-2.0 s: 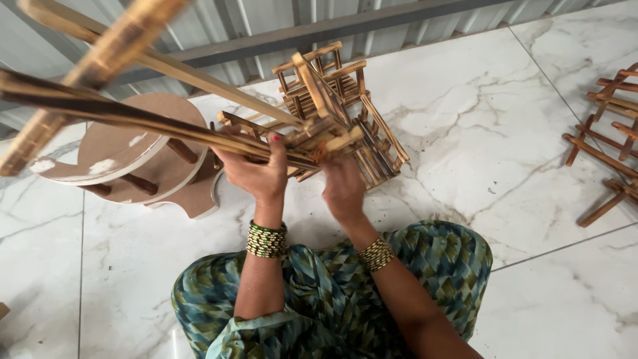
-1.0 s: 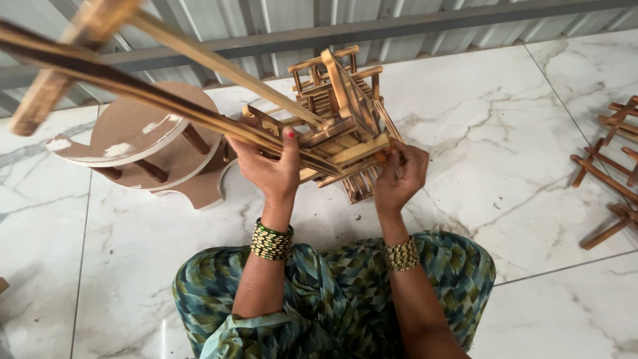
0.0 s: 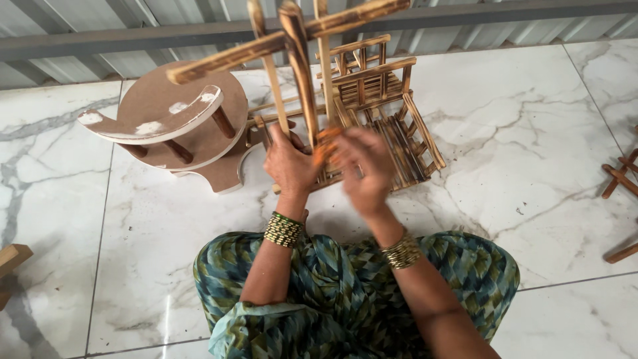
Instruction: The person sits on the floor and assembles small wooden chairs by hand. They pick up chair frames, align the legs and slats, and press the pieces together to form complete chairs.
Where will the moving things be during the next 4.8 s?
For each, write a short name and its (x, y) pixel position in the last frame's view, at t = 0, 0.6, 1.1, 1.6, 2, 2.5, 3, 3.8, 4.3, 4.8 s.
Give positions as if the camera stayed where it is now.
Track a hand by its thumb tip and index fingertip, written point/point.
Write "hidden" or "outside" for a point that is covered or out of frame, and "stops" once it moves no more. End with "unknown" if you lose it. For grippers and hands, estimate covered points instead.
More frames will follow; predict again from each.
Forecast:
wooden slatted frame with long T-shaped pole: (312, 125) (340, 119) (347, 108) (344, 131) (343, 131) (344, 131) (344, 131) (335, 138) (341, 134) (341, 135)
small orange rag: (325, 147) (324, 136) (303, 108) (368, 72) (355, 126) (359, 121) (363, 157) (372, 155) (373, 142) (377, 118)
left hand: (329, 138)/(292, 140) (328, 140)/(313, 132) (329, 151)/(311, 132) (348, 157)/(312, 141) (348, 160)/(313, 146) stops
right hand: (344, 146)/(342, 134) (326, 140)/(324, 136) (300, 132)/(297, 116) (382, 82)/(376, 65) (347, 131)/(346, 128) (373, 97)/(375, 94) (367, 147)/(369, 148) (379, 157)/(377, 156) (362, 158)/(357, 156) (398, 127)/(390, 111)

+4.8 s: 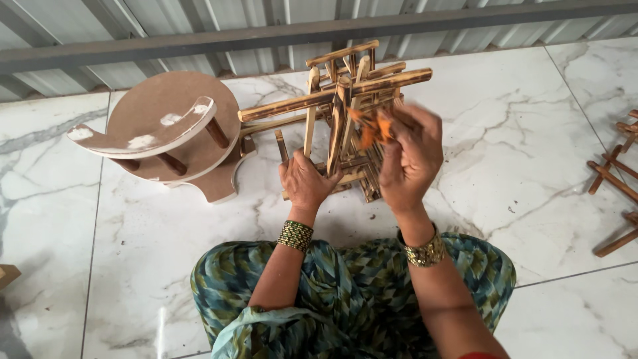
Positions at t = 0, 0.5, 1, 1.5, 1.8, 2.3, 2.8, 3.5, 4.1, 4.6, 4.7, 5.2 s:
small orange rag: (372, 127) (306, 72) (361, 77) (368, 85) (373, 90) (381, 100) (260, 105) (331, 116) (325, 169) (331, 178) (331, 180) (348, 154)
left hand: (341, 167)/(308, 158) (341, 171)/(308, 157) (342, 169)/(311, 159) (341, 166)/(310, 161) (341, 167)/(309, 162) (341, 167)/(311, 161) (340, 165)/(316, 143) (342, 170)/(311, 160) (330, 166)/(308, 154) (331, 170)/(310, 158) stops
right hand: (393, 134)/(385, 120) (315, 72)/(286, 67) (389, 68)/(363, 61) (419, 98)/(407, 59) (398, 107)/(375, 73) (372, 106)/(382, 80) (255, 136)/(244, 111) (325, 122)/(328, 109) (332, 182)/(322, 171) (338, 176)/(334, 173) (340, 183)/(334, 179) (350, 148)/(351, 149)

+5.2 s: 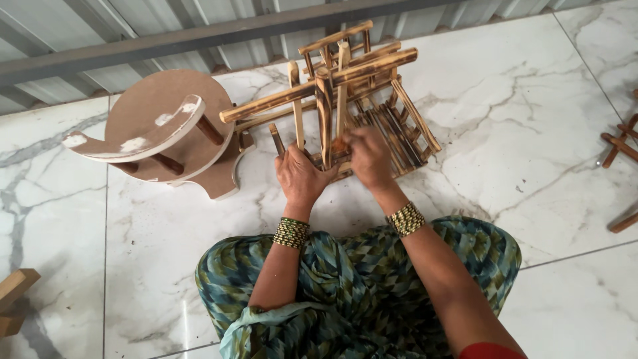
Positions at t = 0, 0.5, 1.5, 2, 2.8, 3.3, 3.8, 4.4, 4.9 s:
wooden slatted frame with long T-shaped pole: (326, 135) (325, 136) (326, 131) (325, 131) (322, 121) (300, 120) (301, 121) (301, 122) (295, 108)
small orange rag: (341, 144) (336, 151) (358, 132) (340, 153) (347, 144) (349, 137) (316, 129) (303, 124) (291, 120)
left hand: (337, 163)/(305, 150) (334, 164)/(304, 151) (336, 160)/(304, 150) (335, 158)/(305, 150) (333, 136)/(297, 128) (310, 127)/(272, 119) (276, 111)/(280, 108) (271, 115)/(283, 113) (274, 114)/(282, 121)
right hand: (343, 137)/(344, 138) (346, 157)/(336, 154) (359, 134)/(351, 131) (353, 158)/(348, 151) (352, 144)/(352, 140) (357, 147)/(351, 143) (321, 136)/(316, 130) (275, 158)/(272, 152) (306, 138)/(297, 125)

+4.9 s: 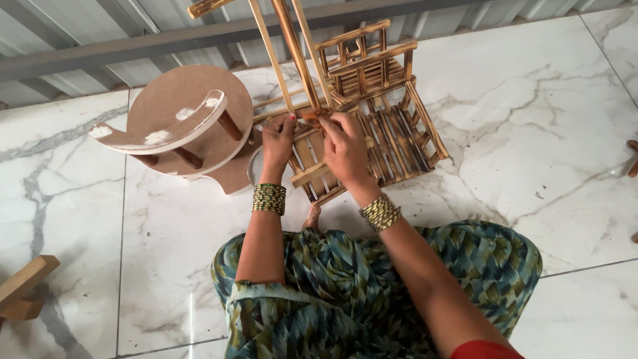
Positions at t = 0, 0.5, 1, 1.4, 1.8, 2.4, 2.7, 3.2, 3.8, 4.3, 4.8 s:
wooden slatted frame with long T-shaped pole: (315, 106) (315, 121) (319, 117) stops
small orange rag: (311, 117) (307, 106) (340, 130) (358, 126) (354, 130) (363, 129) (358, 132) (349, 156) (323, 157) (339, 148) (353, 140)
right hand: (326, 136)/(318, 122) (324, 107)/(319, 103) (342, 128)/(340, 125) (373, 134)/(365, 129) (362, 142)/(352, 123) (371, 137)/(367, 136) (357, 151)/(344, 143) (360, 150)/(355, 149) (320, 161)/(318, 155) (293, 170)/(289, 165) (362, 149)/(359, 149)

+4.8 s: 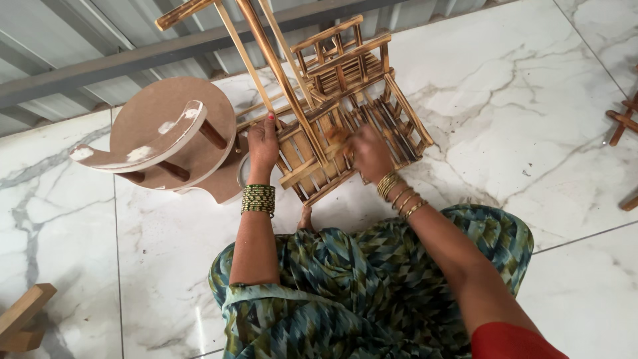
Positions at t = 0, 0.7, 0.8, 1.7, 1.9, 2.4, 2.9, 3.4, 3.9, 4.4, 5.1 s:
wooden slatted frame with long T-shaped pole: (303, 120) (303, 121) (303, 121) (300, 117) (296, 104) (299, 142) (302, 118) (303, 120) (302, 117) (304, 118) (304, 126)
small orange rag: (338, 138) (331, 134) (325, 127) (230, 38) (283, 120) (251, 113) (323, 92) (325, 99) (343, 101) (334, 156) (341, 144)
left hand: (271, 111)/(284, 126) (272, 111)/(282, 127) (272, 110)/(283, 126) (266, 111)/(282, 125) (264, 109)/(277, 128) (245, 119)/(270, 110) (254, 117)/(278, 122) (258, 116)/(279, 127) (260, 112)/(281, 124) (265, 110)/(282, 124) (295, 118)/(259, 108)
right hand: (348, 145)/(345, 146) (339, 139)/(338, 136) (330, 138)/(332, 135) (252, 48)/(243, 41) (290, 128)/(281, 122) (265, 98)/(250, 96) (341, 100)/(336, 88) (333, 104)/(325, 101) (342, 110)/(338, 107) (338, 155)/(336, 156) (351, 146)/(349, 143)

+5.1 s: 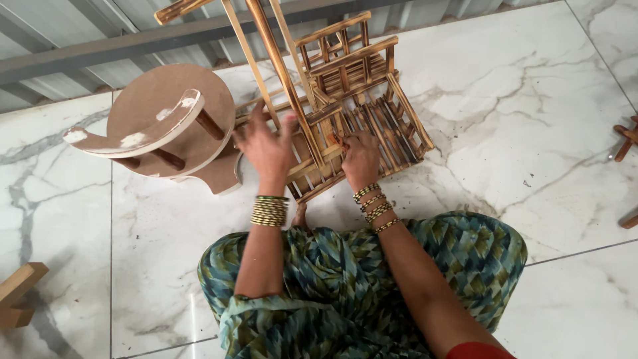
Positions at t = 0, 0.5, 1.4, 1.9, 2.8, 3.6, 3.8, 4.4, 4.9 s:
wooden slatted frame with long T-shaped pole: (303, 122) (300, 128) (275, 143) (275, 169) (279, 171) (285, 169) (286, 166) (284, 157) (287, 162)
small orange rag: (340, 143) (369, 140) (340, 135) (325, 113) (382, 133) (329, 136) (309, 124) (297, 162) (331, 185)
left hand: (293, 114)/(257, 101) (308, 128)/(269, 115) (281, 146)/(266, 134) (271, 146)/(272, 127) (259, 155)/(258, 141) (281, 138)/(289, 125) (285, 138)/(295, 124) (261, 132)/(307, 126) (248, 129)/(292, 121)
right hand: (350, 145)/(348, 142) (376, 142)/(374, 136) (359, 148)/(347, 139) (339, 115)/(335, 102) (389, 127)/(381, 114) (336, 157)/(327, 148) (322, 156)/(314, 144) (301, 180)/(291, 174) (349, 200)/(344, 198)

